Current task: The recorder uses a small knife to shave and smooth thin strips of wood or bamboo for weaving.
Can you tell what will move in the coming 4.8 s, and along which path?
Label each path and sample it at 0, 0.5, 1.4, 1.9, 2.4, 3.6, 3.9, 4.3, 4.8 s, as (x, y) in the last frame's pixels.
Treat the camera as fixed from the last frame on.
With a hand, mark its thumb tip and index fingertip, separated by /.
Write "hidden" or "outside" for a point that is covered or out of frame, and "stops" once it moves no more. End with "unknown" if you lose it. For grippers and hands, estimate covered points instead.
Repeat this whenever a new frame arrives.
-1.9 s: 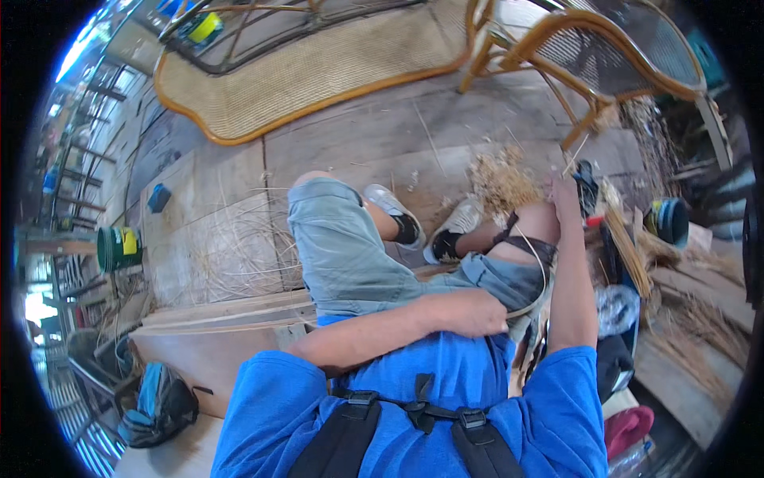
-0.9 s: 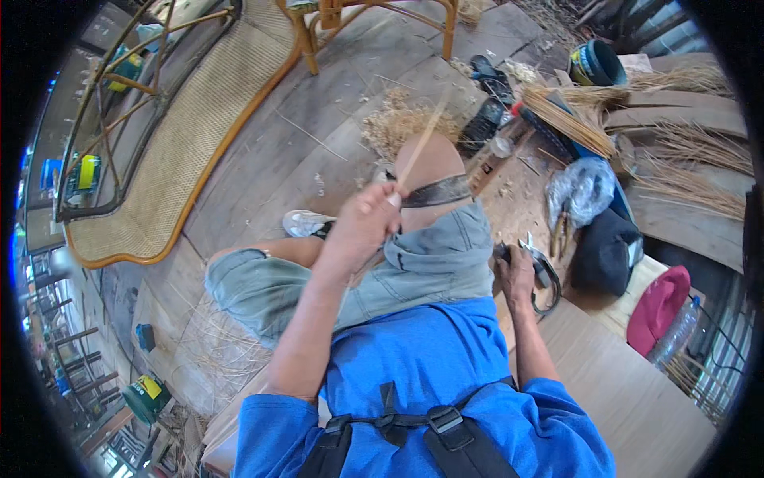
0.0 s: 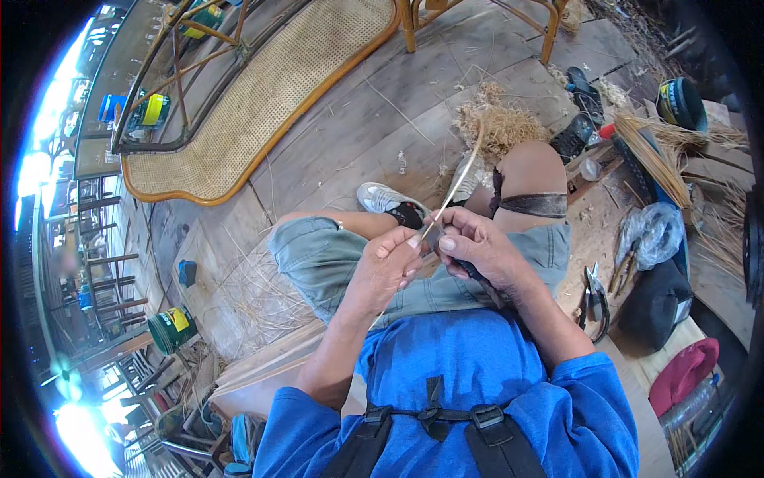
small knife with dark wrapped handle: (467, 266) (461, 265) (493, 252) (459, 279) (491, 255) (472, 275) (484, 277) (482, 274) (480, 266)
long thin rattan strip: (439, 213) (437, 217) (437, 247) (442, 233) (428, 232) (447, 232) (441, 238) (436, 249) (457, 215)
left hand: (418, 237)/(425, 249) (415, 237)/(420, 243) (388, 305)/(388, 301) (425, 257)/(425, 256) (382, 293)/(386, 293) (421, 259)/(423, 260) (417, 274)/(421, 275) (393, 294)/(397, 295) (390, 276)/(385, 253)
right hand: (443, 239)/(428, 224) (438, 238)/(427, 229) (472, 218)/(466, 219) (430, 257)/(429, 250) (463, 218)/(457, 212) (446, 241)/(445, 245) (452, 242)/(453, 242) (454, 242)/(446, 242) (451, 233)/(453, 234)

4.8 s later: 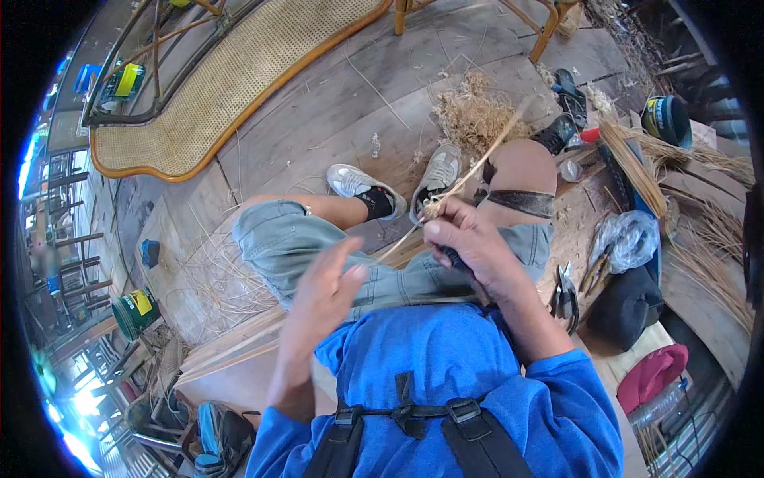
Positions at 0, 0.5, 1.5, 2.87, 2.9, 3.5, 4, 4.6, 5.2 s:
small knife with dark wrapped handle: (457, 261) (461, 258) (448, 266) (701, 160) (705, 165) (483, 224) (630, 170) (440, 254) (466, 242)
long thin rattan strip: (436, 206) (432, 216) (422, 219) (415, 200) (413, 203) (410, 179) (466, 205) (419, 207) (418, 222)
left hand: (361, 267)/(355, 243) (383, 264)/(383, 262) (374, 256)/(376, 259) (303, 248)/(306, 252) (285, 252)/(290, 257) (384, 206)/(387, 213) (361, 264)/(361, 280) (403, 224)/(405, 229) (357, 278)/(359, 281)
right hand: (428, 225)/(429, 225) (436, 223)/(435, 226) (418, 234)/(400, 224) (670, 129)/(650, 118) (694, 129)/(674, 117) (463, 180)/(447, 178) (653, 122)/(633, 112) (415, 221)/(408, 219) (446, 204)/(444, 210)

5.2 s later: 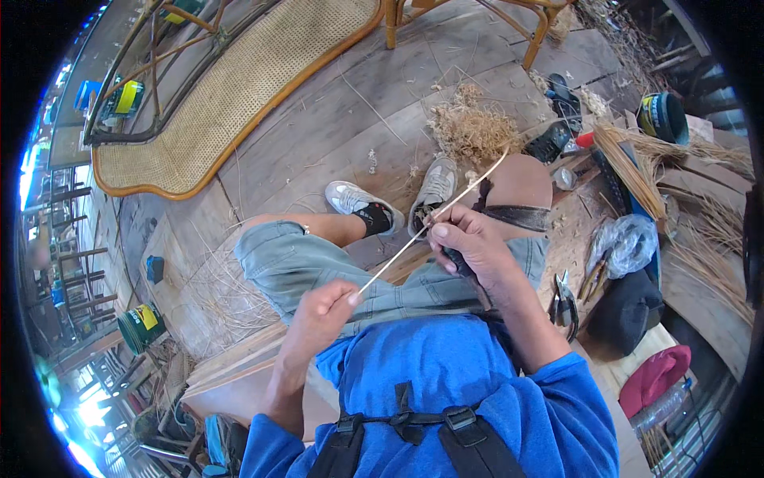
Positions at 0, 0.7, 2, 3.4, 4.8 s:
small knife with dark wrapped handle: (457, 259) (538, 203) (481, 220) (425, 279) (476, 239)
long thin rattan strip: (412, 241) (393, 185) (374, 210) (401, 240) (403, 241)
left hand: (355, 296)/(357, 298) (299, 289)/(310, 289) (294, 244)/(302, 242) (379, 271)/(382, 278) (319, 310)/(321, 309)
right hand: (437, 223)/(436, 229) (537, 164)/(521, 171) (484, 177)/(463, 179) (400, 256)/(396, 254) (458, 203)/(458, 210)

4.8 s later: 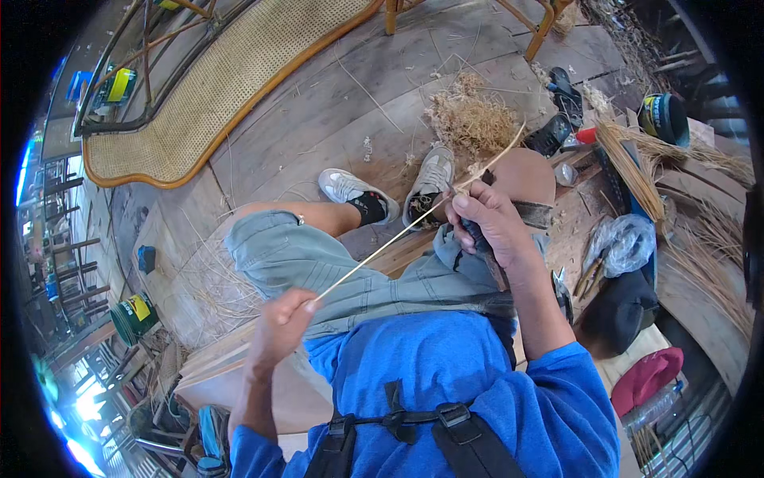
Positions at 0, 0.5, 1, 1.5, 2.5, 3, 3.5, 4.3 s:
small knife with dark wrapped handle: (476, 235) (527, 185) (412, 240) (482, 232) (486, 261) (535, 215) (558, 212) (539, 227)
long thin rattan strip: (400, 235) (355, 189) (365, 189) (410, 254) (341, 195) (258, 191) hidden hidden
left hand: (311, 305)/(313, 303) (175, 285)/(178, 286) (341, 218)/(345, 204) (390, 274)/(387, 258) (352, 213)/(363, 208) (232, 199)/(240, 185) (160, 367)/(162, 369) (334, 236)/(335, 240)
right hand: (459, 197)/(458, 204) (529, 139)/(515, 144) (386, 195)/(378, 187) (485, 180)/(472, 174) (481, 211)/(470, 209) (520, 183)/(516, 174) (541, 166)/(541, 167) (540, 178)/(535, 182)

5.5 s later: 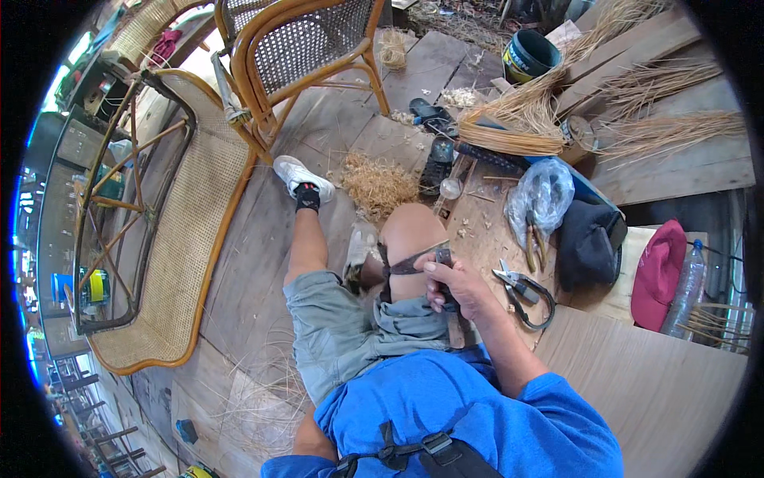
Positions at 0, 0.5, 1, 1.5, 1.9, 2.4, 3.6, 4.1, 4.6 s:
small knife with dark wrapped handle: (448, 290) (443, 301) (495, 249) (443, 239) (496, 247) (495, 132) (563, 128) (544, 170) (398, 325)
long thin rattan strip: hidden hidden hidden hidden hidden hidden hidden (563, 137) (389, 235)
left hand: (309, 280)/(314, 281) (284, 288)/(292, 288) (274, 281)/(282, 281) (411, 273)/(389, 238) (348, 265)/(357, 267) (358, 258)/(365, 257) (364, 273)/(373, 274) (360, 253)/(364, 249) (367, 297)/(386, 301)
right hand: (427, 267)/(420, 267) (418, 283)/(417, 286) (487, 220)/(483, 221) (449, 222)/(450, 213) (484, 219)/(484, 224) (489, 136)/(493, 135) (552, 131)/(562, 135) (555, 137)/(552, 144) (375, 297)/(366, 309)

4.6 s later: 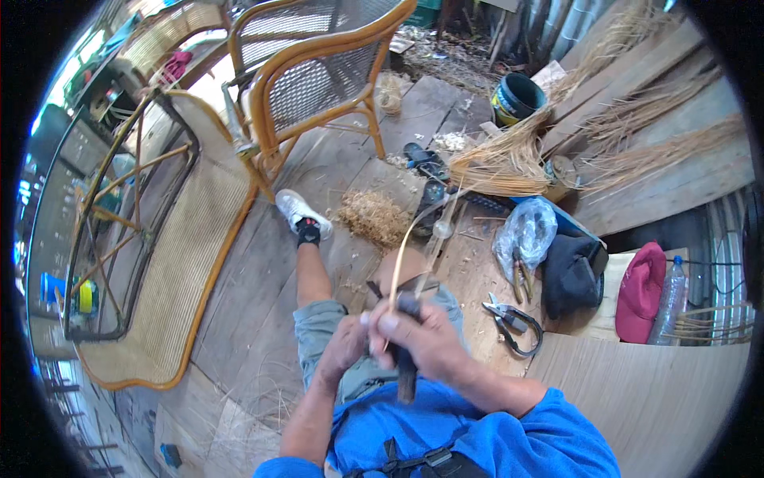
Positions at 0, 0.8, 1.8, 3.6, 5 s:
small knife with dark wrapped handle: (406, 341) (418, 281) (473, 228) (444, 239) (402, 327)
long thin rattan strip: (398, 263) (376, 292) (348, 293) (377, 334) (375, 307)
left hand: (372, 322)/(388, 327) (262, 389)/(253, 382) (265, 358)/(266, 355) (344, 374)/(349, 373) (359, 344)/(366, 344)
right hand: (386, 316)/(377, 327) (401, 252)/(403, 249) (470, 189)/(470, 191) (436, 195)/(424, 215) (389, 295)/(381, 315)

